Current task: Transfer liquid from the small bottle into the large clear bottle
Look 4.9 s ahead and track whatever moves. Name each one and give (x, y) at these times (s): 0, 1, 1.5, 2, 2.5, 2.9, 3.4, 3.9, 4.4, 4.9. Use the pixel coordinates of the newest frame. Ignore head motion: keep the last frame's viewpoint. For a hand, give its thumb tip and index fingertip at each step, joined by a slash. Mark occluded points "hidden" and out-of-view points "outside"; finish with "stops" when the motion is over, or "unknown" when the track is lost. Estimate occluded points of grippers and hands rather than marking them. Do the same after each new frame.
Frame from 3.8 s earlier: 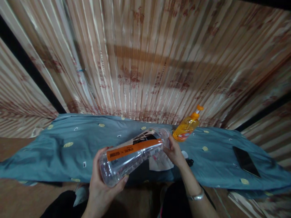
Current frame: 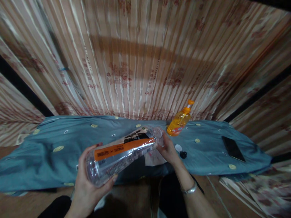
left hand: (115, 168)/(96, 147) (116, 170)/(95, 148) (118, 168)/(90, 145) (116, 170)/(97, 146) (115, 170)/(95, 146) (115, 170)/(92, 144) (116, 171)/(91, 145) (115, 170)/(93, 147) stops

